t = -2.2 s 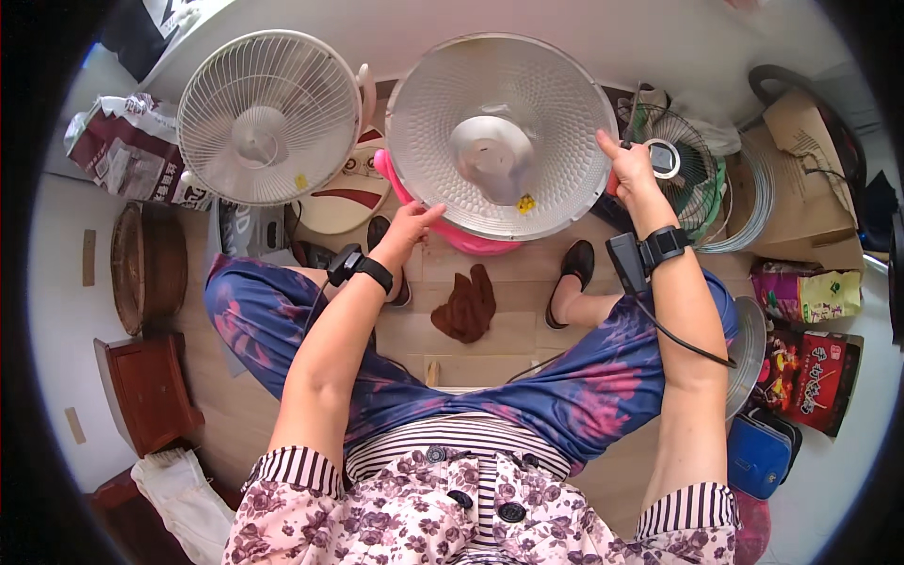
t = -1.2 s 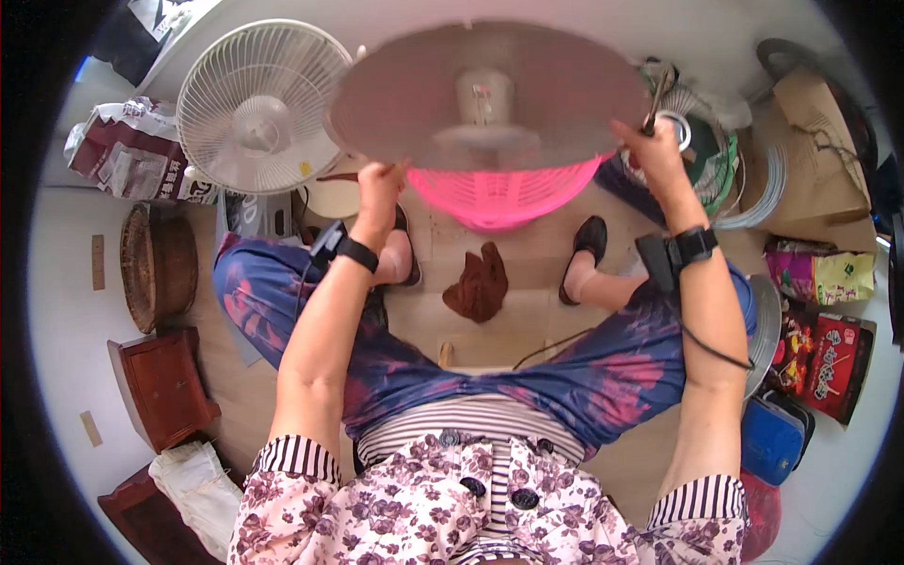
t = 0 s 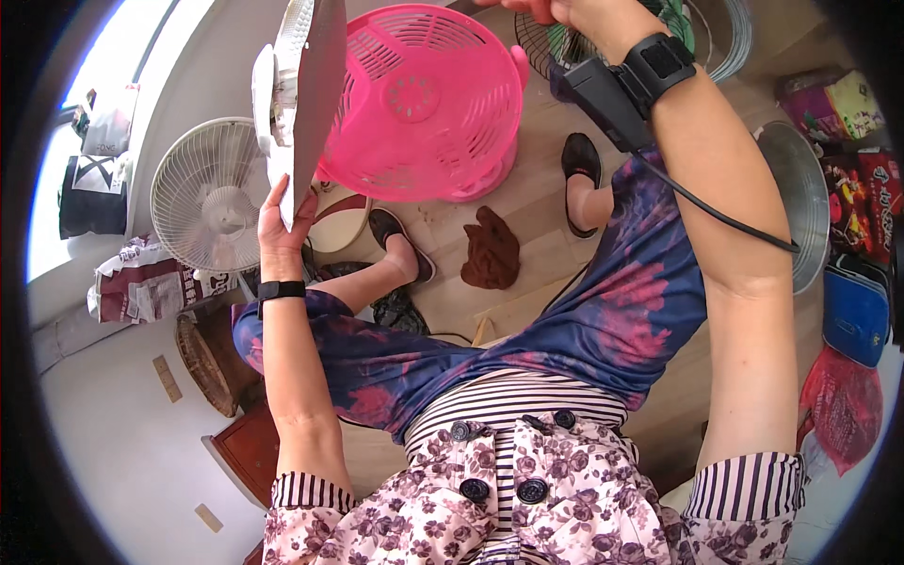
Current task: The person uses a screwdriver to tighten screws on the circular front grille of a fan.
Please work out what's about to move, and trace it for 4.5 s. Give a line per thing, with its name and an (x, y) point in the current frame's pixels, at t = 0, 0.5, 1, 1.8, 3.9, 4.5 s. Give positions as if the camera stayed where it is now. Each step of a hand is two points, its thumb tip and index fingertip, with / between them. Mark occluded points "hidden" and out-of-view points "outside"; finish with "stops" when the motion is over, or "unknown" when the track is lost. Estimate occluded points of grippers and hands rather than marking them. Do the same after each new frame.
silver reflector dish: (302, 99) (327, 84) (413, 106) (439, 106) (437, 108) (447, 102)
red-handled screwdriver: hidden (587, 58) (534, 31) (536, 40) (520, 29) (561, 18)
left hand: (283, 172)/(289, 169) (296, 163)/(309, 148) (355, 166)/(361, 158) (378, 177)/(376, 192) (390, 181)/(395, 206) (409, 185)/(411, 200)
right hand: outside (536, 14)/(543, 28) (513, 32)/(519, 42) (520, 53)/(530, 44) (498, 30)/(518, 30) (526, 9)/(556, 20)

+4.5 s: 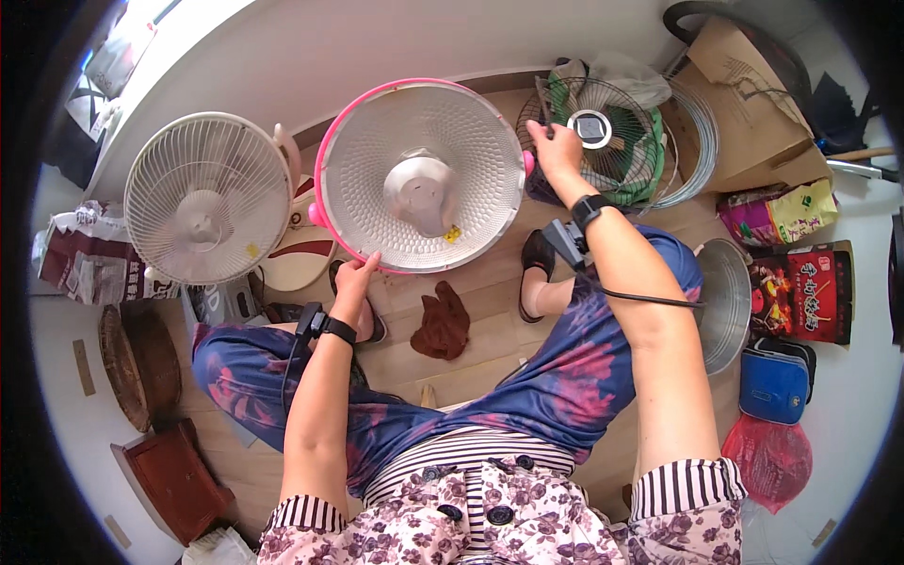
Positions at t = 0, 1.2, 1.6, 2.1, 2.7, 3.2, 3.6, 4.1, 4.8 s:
red-handled screwdriver: (549, 131) (522, 229) (526, 208) hidden hidden (505, 198) (506, 200) hidden hidden
left hand: (376, 250)/(371, 264) (377, 186)/(385, 178) (374, 175)/(378, 170) (403, 195)/(404, 195) (399, 201)/(397, 201) (389, 189)/(384, 187) (397, 185)/(391, 184) (403, 185)/(395, 186) (403, 189)/(395, 189)
right hand: (525, 118)/(543, 131) (527, 237)/(528, 237) (522, 205)/(525, 206) (505, 193)/(512, 188) (506, 202)/(511, 202) (504, 195)/(506, 190) (500, 204)/(510, 192) (508, 204)/(514, 198) (509, 203)/(514, 197)

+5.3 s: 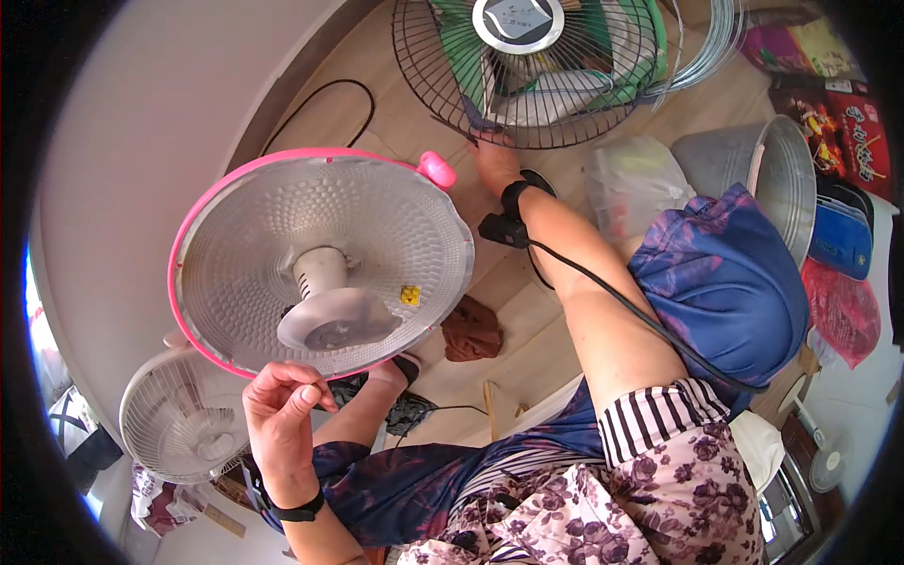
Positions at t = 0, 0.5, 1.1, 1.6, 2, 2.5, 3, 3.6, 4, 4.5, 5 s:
red-handled screwdriver: hidden (484, 145) (498, 126) (321, 289) (303, 304) (299, 310) (300, 306) (295, 299) (296, 298) (292, 296) (294, 285)
left hand: (313, 385)/(310, 378) (316, 382)/(318, 363) (319, 336)/(322, 323) (285, 363)/(285, 328) (293, 347)/(292, 322) (285, 342)/(289, 336) (268, 347)/(287, 329) (268, 336)/(288, 319) (274, 321)/(291, 311) (272, 321)/(294, 311) (268, 329)/(288, 318)
right hand: (466, 145)/(472, 134) (488, 159)/(489, 153) (490, 165)/(503, 156) (292, 318)/(299, 305) (285, 330)/(294, 323) (290, 344)/(292, 324) (276, 334)/(277, 317) (281, 331)/(284, 314) (285, 331)/(285, 309) (279, 326)/(284, 316) (272, 316)/(280, 302)

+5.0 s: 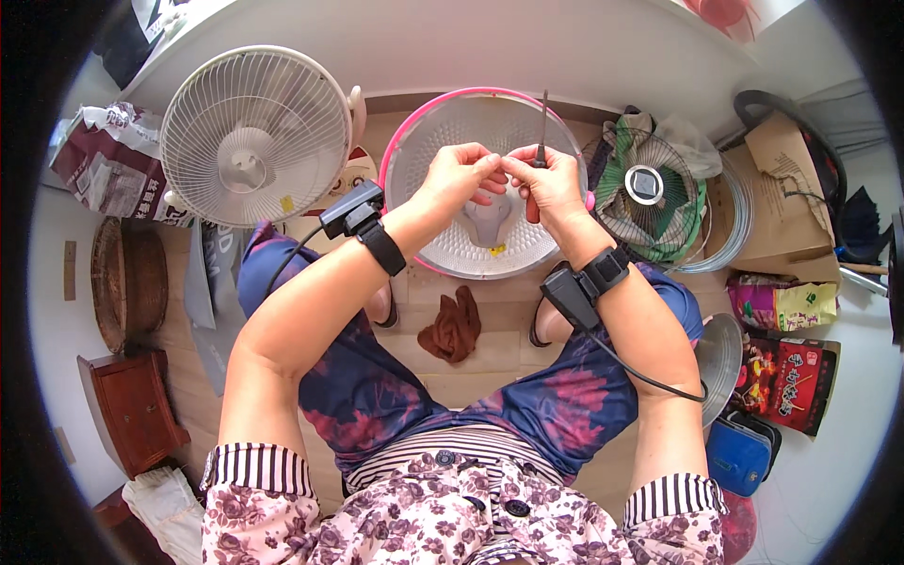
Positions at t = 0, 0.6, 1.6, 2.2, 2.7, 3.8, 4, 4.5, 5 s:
red-handled screwdriver: (540, 158) (537, 162) (535, 171) (536, 167) (537, 171) (524, 161) (517, 168) (512, 167) (511, 163)
small metal screw: hidden (500, 158) hidden hidden hidden (478, 115) (486, 111) stops
left hand: (499, 153)/(503, 165) (500, 158)/(497, 161) (500, 157)/(500, 154) (501, 163)/(499, 160) (503, 166)/(501, 162) (473, 110)/(473, 110) (478, 107)/(479, 107) stops
right hand: (503, 154)/(508, 156) (505, 154)/(505, 155) (504, 158)/(513, 153) (505, 163)/(510, 160) (507, 167)/(511, 163) stops

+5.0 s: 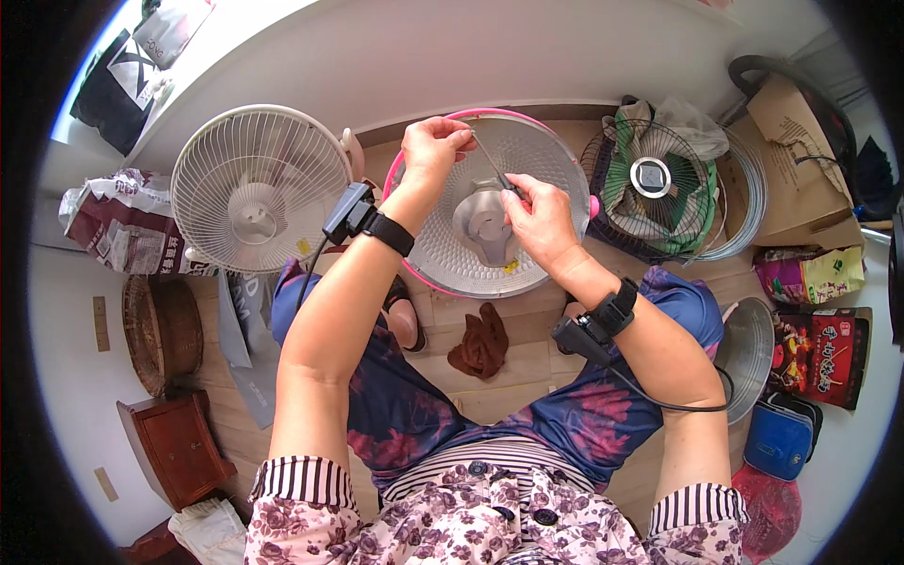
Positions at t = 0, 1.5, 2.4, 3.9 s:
red-handled screwdriver: (506, 182) (497, 170) stops
left hand: (467, 127)/(467, 125) (470, 116)/(462, 109) (469, 117)/(466, 115) (459, 124)/(460, 107)
right hand: (505, 192)/(506, 178) (493, 174)/(503, 164) stops

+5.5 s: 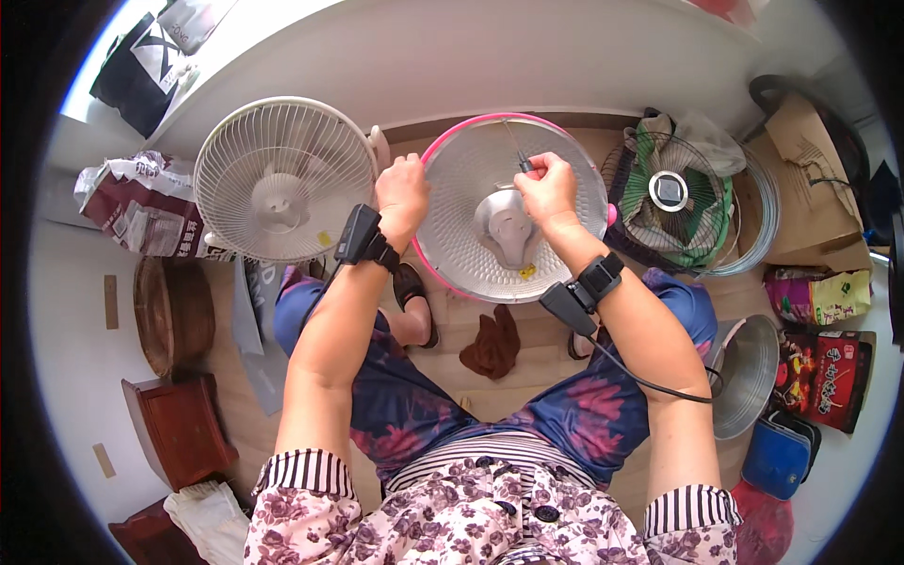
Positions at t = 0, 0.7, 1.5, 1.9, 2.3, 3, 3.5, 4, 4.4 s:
red-handled screwdriver: (524, 165) (526, 165) (532, 183) (531, 184) (526, 181) (534, 163) stops
left hand: (427, 180)/(413, 167) (470, 160)/(451, 114) (486, 139)/(490, 115) (492, 138)/(493, 117) (493, 132)/(491, 115) (502, 130)/(497, 115) (506, 123)/(497, 116) stops
right hand: (515, 175)/(525, 165) (520, 174)/(529, 165) (526, 187)/(532, 171) (525, 188)/(531, 169) (522, 189)/(532, 169) (533, 166)/(539, 161) stops

